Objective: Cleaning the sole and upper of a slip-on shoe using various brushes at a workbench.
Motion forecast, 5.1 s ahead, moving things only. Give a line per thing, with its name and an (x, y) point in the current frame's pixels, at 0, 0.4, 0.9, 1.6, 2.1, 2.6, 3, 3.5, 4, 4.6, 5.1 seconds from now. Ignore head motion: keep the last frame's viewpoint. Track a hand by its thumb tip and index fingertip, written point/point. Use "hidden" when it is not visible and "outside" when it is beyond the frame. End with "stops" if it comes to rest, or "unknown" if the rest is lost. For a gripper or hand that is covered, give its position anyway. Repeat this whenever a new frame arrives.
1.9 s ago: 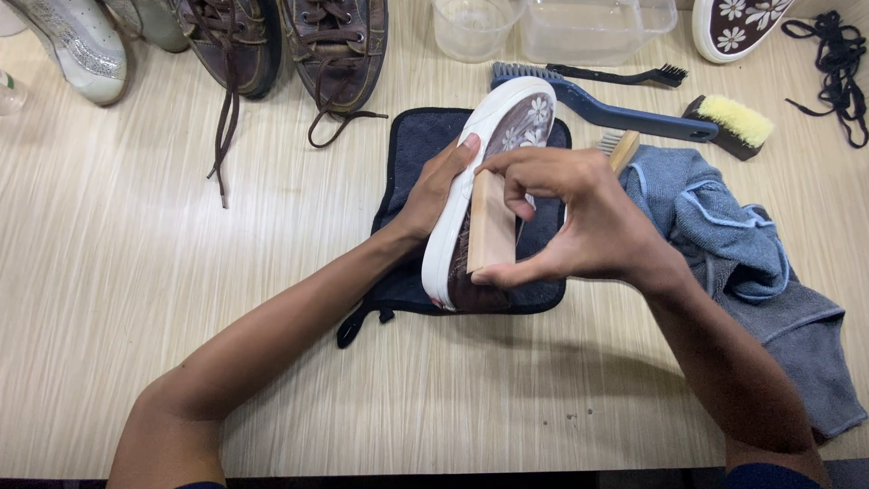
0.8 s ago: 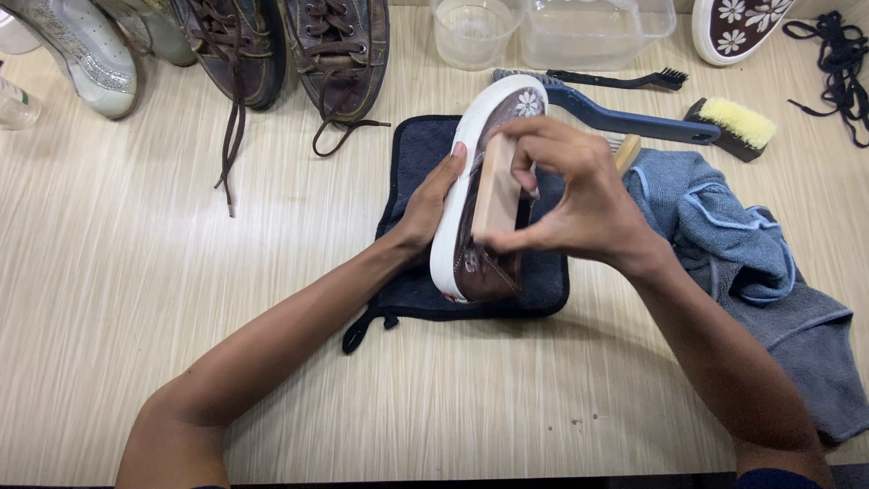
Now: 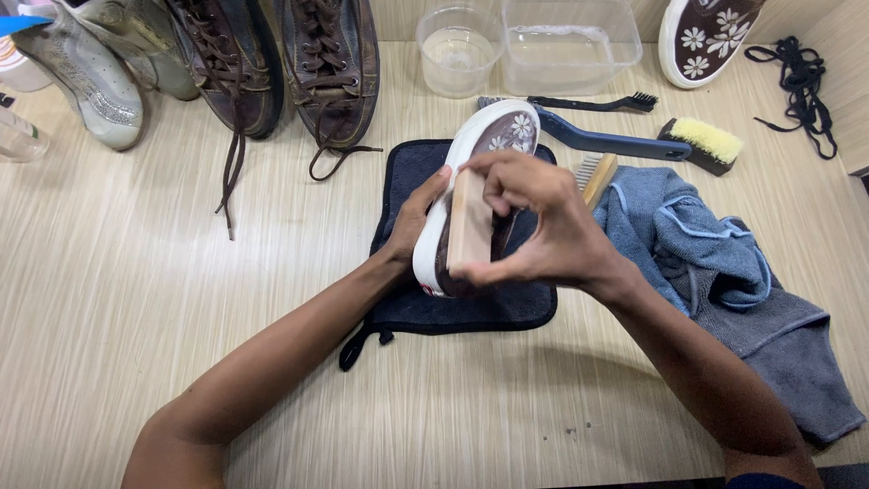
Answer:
brown floral slip-on shoe: (475, 198) (481, 197) (497, 185) (514, 168) (509, 171) (518, 171) (519, 171) (513, 167) (513, 166) (505, 169) (516, 170)
wooden block brush with dark bristles: (470, 221) (480, 192) (481, 183) (483, 181) (502, 152) (499, 167) (482, 182) (449, 235) (504, 159) (478, 227) (465, 229)
left hand: (448, 170)/(470, 172) (447, 196)/(468, 168) (448, 187)/(479, 157) (454, 167)/(479, 146) (450, 166)/(481, 149) (450, 165)/(477, 142) (444, 164)/(478, 152) (441, 178)/(479, 145) (439, 167)/(471, 147) (421, 143)/(471, 152) (449, 163)/(468, 170)
right hand: (459, 262)/(515, 218) (459, 232)/(526, 196) (459, 219)/(521, 183) (456, 224)/(514, 179) (467, 193)/(544, 165) (474, 194)/(517, 155) (455, 221)/(522, 181) (422, 280)/(431, 209) (453, 211)/(488, 154) (452, 270)/(469, 227) (442, 268)/(452, 245)

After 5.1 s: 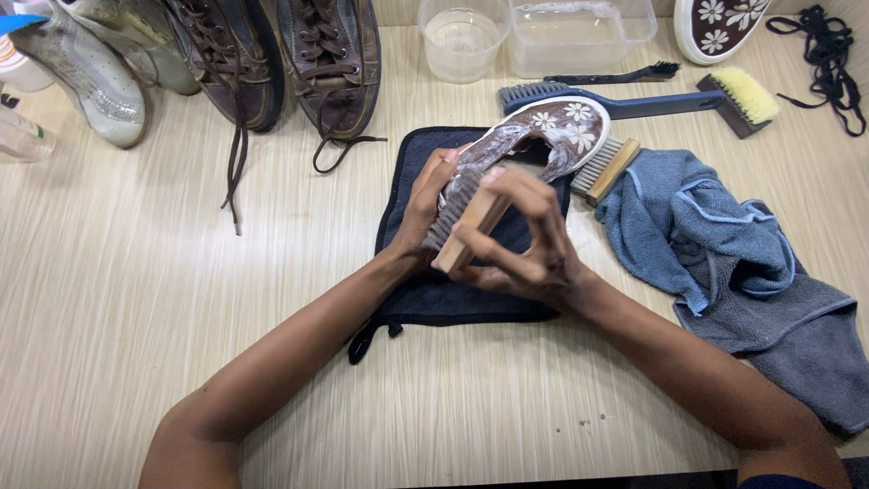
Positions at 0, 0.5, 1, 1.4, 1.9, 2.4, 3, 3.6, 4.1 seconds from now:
wooden block brush with dark bristles: (468, 221) (531, 201) (569, 159) (537, 172) (513, 182) (516, 197) (527, 214) (573, 169) (573, 169)
left hand: (451, 152)/(471, 158) (460, 161)/(478, 161) (472, 169)/(482, 161) (471, 171)/(478, 162) (475, 173)/(471, 173) (454, 162)/(463, 169) (462, 173)/(470, 164) (468, 184)/(475, 166) (466, 192)/(466, 168)
right hand: (446, 262)/(456, 238) (491, 215)/(548, 196) (519, 174)/(589, 173) (488, 185)/(556, 171) (469, 179)/(530, 160) (480, 205)/(530, 183) (494, 233)/(540, 201) (532, 175)/(590, 155) (535, 190)/(586, 156)

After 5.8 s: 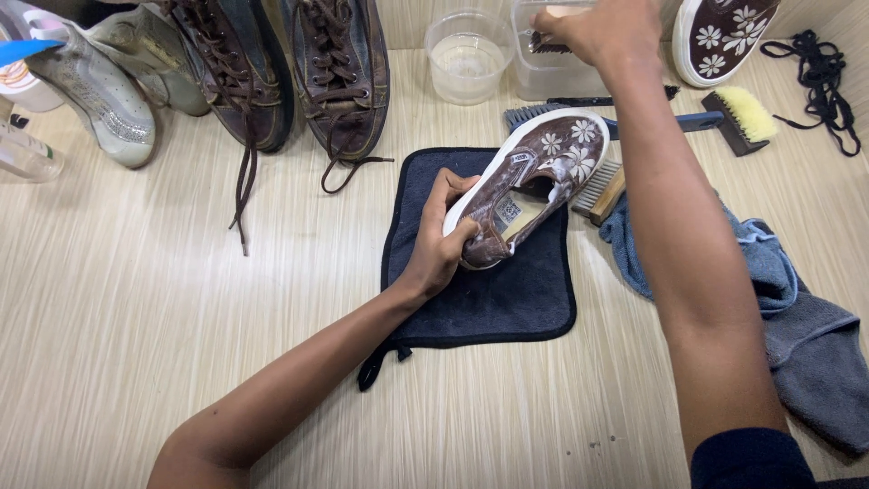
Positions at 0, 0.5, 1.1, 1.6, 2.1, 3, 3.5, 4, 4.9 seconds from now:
wooden block brush with dark bristles: (559, 27) (571, 40) (590, 62) (601, 116) (538, 156) (567, 118) (564, 144) (569, 134) (547, 174)
left hand: (475, 221)/(467, 200) (480, 228)/(477, 194) (481, 228)/(486, 173) (484, 229)/(486, 166) (467, 225)/(487, 153) (472, 191)/(483, 159) (467, 192)/(482, 157) stops

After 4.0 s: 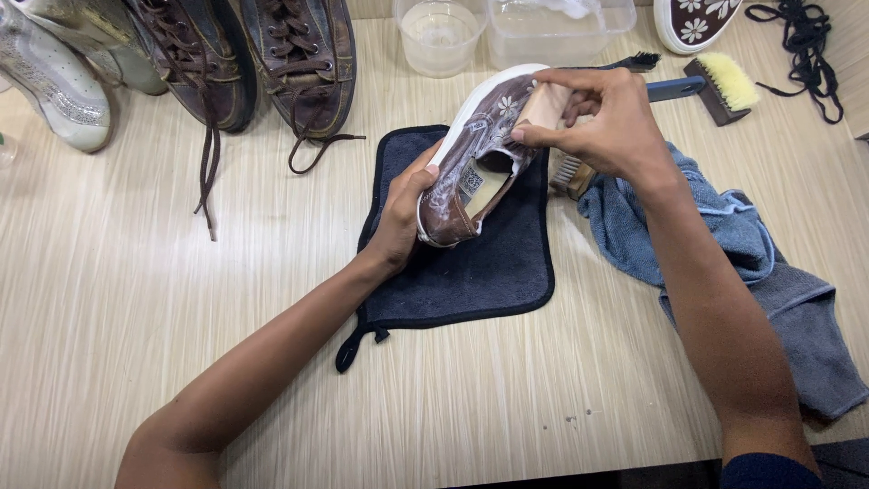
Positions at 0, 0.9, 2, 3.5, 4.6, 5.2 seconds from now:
brown floral slip-on shoe: (486, 155) (488, 157) (483, 161) (485, 162) (472, 143) (467, 141)
wooden block brush with dark bristles: (542, 109) (519, 151) (487, 136) (471, 167) (554, 123) (466, 176)
left hand: (437, 168)/(457, 137) (434, 167)/(454, 137) (435, 169)/(458, 138) (430, 167)/(458, 140) (408, 160)/(459, 158) (405, 158)/(432, 162)
right hand: (517, 145)/(537, 80) (509, 172)/(510, 108) (461, 172)/(483, 91) (460, 212)/(460, 138) (522, 171)/(567, 107) (433, 237)/(457, 161)

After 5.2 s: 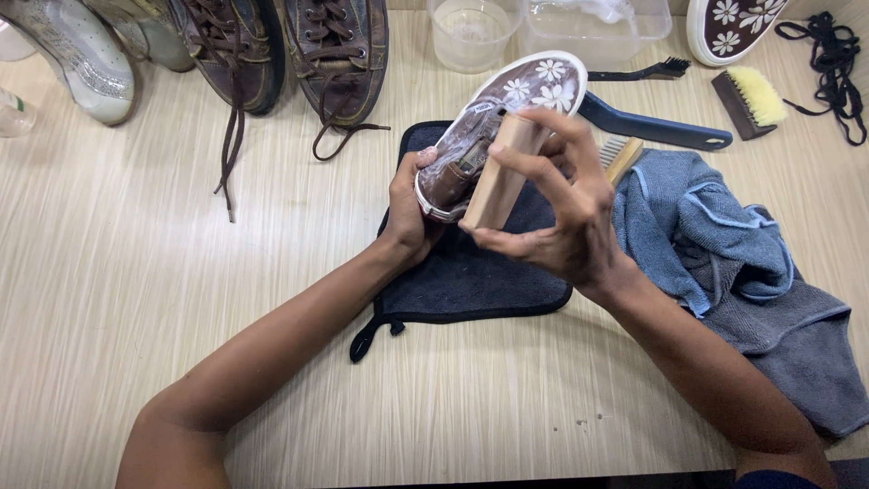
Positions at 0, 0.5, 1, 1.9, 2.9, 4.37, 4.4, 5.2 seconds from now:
brown floral slip-on shoe: (496, 137) (498, 139) (521, 144) (524, 147) (511, 142) (511, 159) (510, 159) (521, 156)
wooden block brush with dark bristles: (501, 173) (514, 156) (490, 205) (482, 193) (536, 188) (561, 135) (558, 143) (607, 94)
left hand: (431, 151)/(458, 157) (445, 158)/(473, 157) (470, 172)/(486, 128) (458, 165)/(482, 139) (443, 153)/(470, 118) (461, 198)/(484, 124) (462, 200)/(485, 126) (460, 190)/(487, 129)
right hand: (461, 232)/(494, 157) (478, 207)/(508, 138) (479, 262)/(472, 155) (453, 242)/(486, 145) (494, 229)/(551, 161) (546, 155)/(582, 101) (546, 166)/(572, 105) (561, 114)/(579, 91)

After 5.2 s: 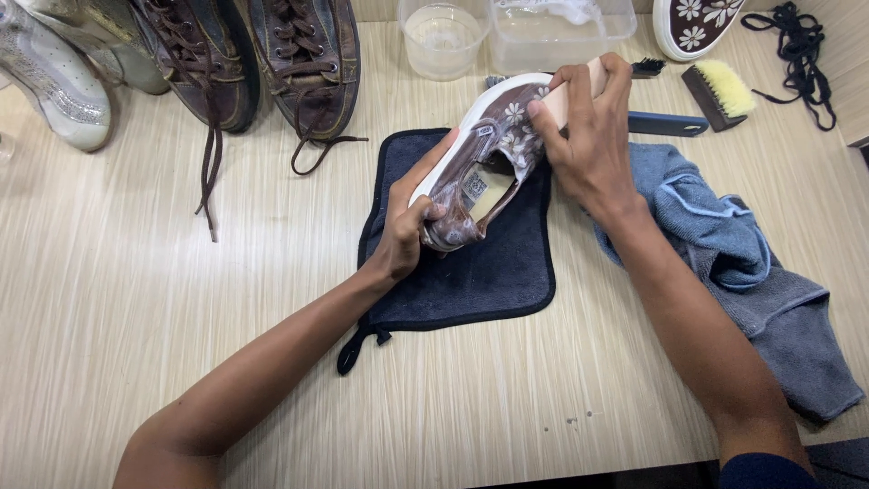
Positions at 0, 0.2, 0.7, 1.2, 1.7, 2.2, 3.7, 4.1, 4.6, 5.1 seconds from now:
brown floral slip-on shoe: (489, 160) (481, 167) (481, 171) (485, 179) (481, 155) (484, 159) (476, 151) (463, 152) (452, 140) (436, 145)
wooden block brush with dark bristles: (568, 95) (526, 134) (521, 129) (504, 146) (550, 103) (570, 97) (550, 89) (525, 109) (531, 108) (479, 123)
left hand: (430, 197)/(454, 135) (434, 208)/(455, 135) (436, 202)/(458, 137) (441, 214)/(466, 143) (421, 173)/(450, 137) (459, 167)/(479, 120) (487, 131)/(481, 142) (460, 128)/(464, 125) (414, 142)/(425, 122) (417, 133)/(429, 126)
right hand: (523, 117)/(542, 93) (502, 138)/(521, 111) (496, 146)/(504, 128) (504, 119)/(503, 116) (514, 122)/(529, 95) (546, 96)/(553, 92) (515, 100)/(549, 76) (500, 113)/(523, 97) (499, 113)/(527, 97) (460, 137)/(465, 95)

